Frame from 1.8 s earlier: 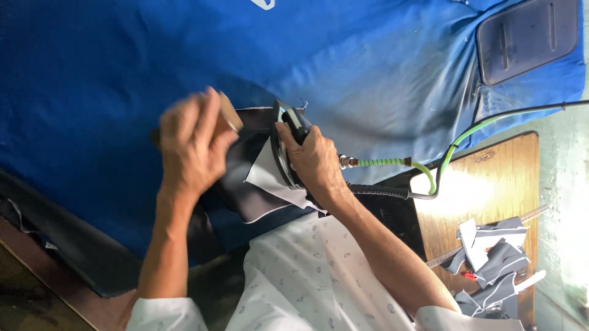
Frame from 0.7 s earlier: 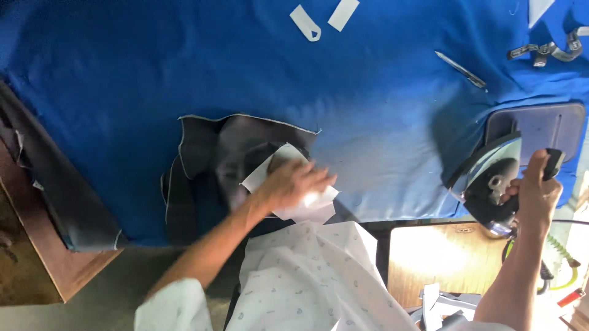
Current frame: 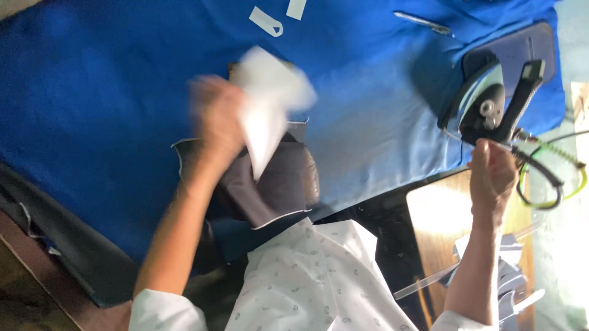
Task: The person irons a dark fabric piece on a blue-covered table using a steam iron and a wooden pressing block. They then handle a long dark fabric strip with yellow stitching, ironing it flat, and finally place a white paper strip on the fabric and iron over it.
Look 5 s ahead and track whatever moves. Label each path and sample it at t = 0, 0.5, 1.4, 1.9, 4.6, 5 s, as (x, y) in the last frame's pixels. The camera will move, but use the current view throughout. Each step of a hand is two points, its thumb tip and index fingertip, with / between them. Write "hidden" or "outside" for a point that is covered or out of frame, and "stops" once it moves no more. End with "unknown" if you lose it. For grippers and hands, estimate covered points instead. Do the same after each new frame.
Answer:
white pressing cloth: (269, 97) outside stops
dark gray garment panel with white edging: (253, 179) (254, 177) outside outside hidden hidden
dark pressing cushion: (308, 177) (308, 177) (308, 177) (308, 177) (187, 125) (42, 29)
left hand: (252, 113)/(242, 97) (276, 137)/(272, 128) outside outside (243, 291)/(231, 298) outside
right hand: (483, 144)/(481, 143) (397, 208)/(401, 197) (104, 197)/(94, 207) (37, 243)/(115, 275) (215, 126)/(211, 124) (151, 100)/(152, 94)

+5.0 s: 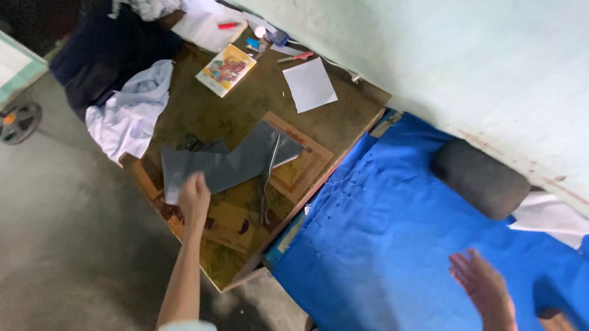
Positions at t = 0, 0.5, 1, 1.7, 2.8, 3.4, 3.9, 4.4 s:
dark fabric strip with yellow lettering: (195, 146) (213, 136) (322, 178) (424, 286) outside outside outside (489, 267)
plain dark gray fabric strip: hidden hidden (335, 202) (437, 262) (460, 274) (335, 191) (349, 219) (395, 269)
left hand: (201, 179)/(206, 188) (216, 129)/(210, 134) (322, 228)/(315, 225) (371, 280)/(359, 277) (440, 263)/(431, 255) (281, 192)/(277, 188) (313, 228)/(307, 236) (419, 328)/(403, 327)

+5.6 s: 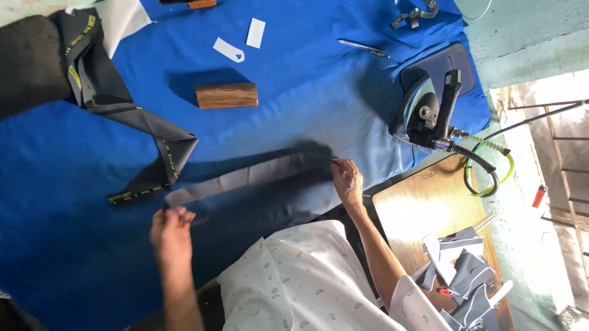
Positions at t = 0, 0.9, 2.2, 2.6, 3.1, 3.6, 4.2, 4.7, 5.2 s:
steam iron: (427, 112) (427, 112) (427, 112) (427, 112) (427, 112) (427, 112) (411, 125) (286, 184) (236, 211)
plain dark gray fabric strip: (250, 177) (240, 193) (256, 196) (256, 211) (220, 200) (214, 197) (217, 196) (211, 194) (210, 199)
left hand: (173, 210)/(170, 214) (222, 206)/(215, 193) (216, 227)/(218, 225) (219, 245)/(217, 250) (143, 232)/(130, 230) (292, 200)/(289, 178) (202, 224)/(195, 213) (203, 218)/(200, 201) (185, 172)/(169, 172)
right hand: (333, 165)/(334, 164) (295, 178)/(289, 175) (286, 180)/(290, 177) (303, 174)/(306, 174) (298, 157)/(313, 146) (433, 108)/(455, 106) (416, 101)/(413, 123) (260, 216)/(280, 202) (197, 240)/(225, 222)

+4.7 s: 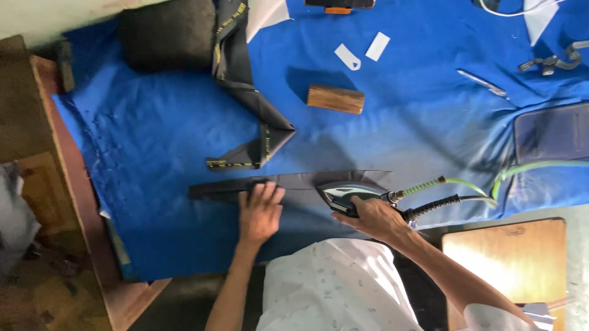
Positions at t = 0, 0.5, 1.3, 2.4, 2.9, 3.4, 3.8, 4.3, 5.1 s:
steam iron: (357, 197) (305, 205) (412, 201) (383, 210) (331, 203) (237, 194) (258, 194) (366, 194) (265, 195)
dark fabric strip with yellow lettering: (256, 103) (255, 103) (277, 124) (274, 121) (269, 124) (265, 129) stops
left hand: (277, 205)/(282, 189) (274, 159)/(260, 155) (290, 228)/(293, 222) (299, 207)/(296, 207) (207, 184)/(196, 173) (180, 205)/(174, 196) (181, 204)/(173, 199) (190, 214)/(181, 212) (185, 205)/(175, 198)
right hand: (336, 221)/(356, 213) (273, 223)/(298, 215) (407, 184)/(417, 207) (356, 229)/(378, 222) (305, 228)/(327, 216) (206, 214)/(233, 205) (225, 221)/(251, 208) (350, 219)/(371, 213) (234, 223)/(262, 210)

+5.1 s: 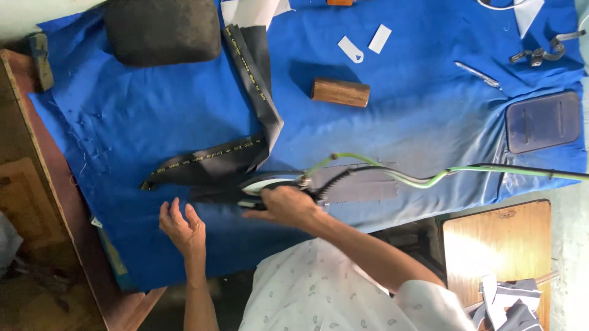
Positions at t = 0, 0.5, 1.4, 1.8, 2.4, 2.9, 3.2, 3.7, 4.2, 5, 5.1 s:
steam iron: (276, 190) (394, 184) (313, 180) (390, 170) (272, 191) (256, 192) (351, 185) (496, 180) (485, 164) stops
dark fabric strip with yellow lettering: (269, 121) (269, 121) (269, 121) (269, 121) (269, 121) (269, 121) (269, 121) (269, 121) (269, 121) (262, 177) (272, 176)
plain dark gray fabric strip: (299, 188) (299, 188) (299, 188) (299, 188) (299, 188) (299, 188) (291, 186) (241, 194) (214, 196) (275, 209) (297, 209)
left hand: (189, 206)/(177, 200) (204, 198)/(189, 200) (196, 195)/(187, 198) (195, 192)/(189, 201) (191, 194)/(187, 200) (201, 194)/(186, 199) (206, 196)/(195, 206) (128, 202)/(126, 218) (126, 180)/(123, 181) (237, 168)/(240, 173) (247, 162)/(249, 169)
right hand: (248, 221)/(274, 206) (380, 205)/(392, 196) (294, 206)/(317, 195) (376, 190)/(393, 182) (248, 226)/(272, 206) (225, 220)/(253, 211) (327, 206)/(348, 200) (506, 153)/(498, 179) unknown

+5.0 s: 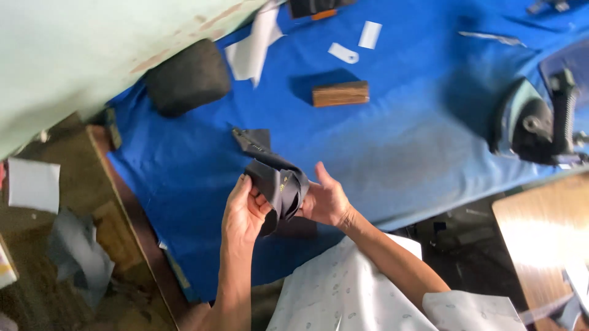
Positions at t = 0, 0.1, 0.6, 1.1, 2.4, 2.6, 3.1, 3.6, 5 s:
dark fabric strip with yellow lettering: (279, 184) (290, 182) (308, 163) (315, 164) (322, 185) (324, 183) (309, 159) (312, 161) (319, 157)
plain dark gray fabric strip: (271, 204) (295, 202) (406, 166) (363, 186) (339, 162) (348, 162) (366, 160) (364, 149) (477, 156)
left hand: (247, 177)/(251, 181) (256, 172)/(259, 177) (397, 144)/(391, 120) (300, 194)/(311, 192) (260, 203)/(274, 193) (266, 201)/(276, 186) (281, 184)/(298, 173) (274, 180)/(288, 168) (354, 179)/(350, 161)
right hand: (315, 164)/(287, 183) (312, 177)/(292, 186) (344, 176)/(332, 186) (349, 182)/(346, 193) (367, 164)/(363, 187) (369, 160)/(345, 179) (360, 162)/(366, 186) (346, 205)/(334, 198) (359, 211)/(351, 206)

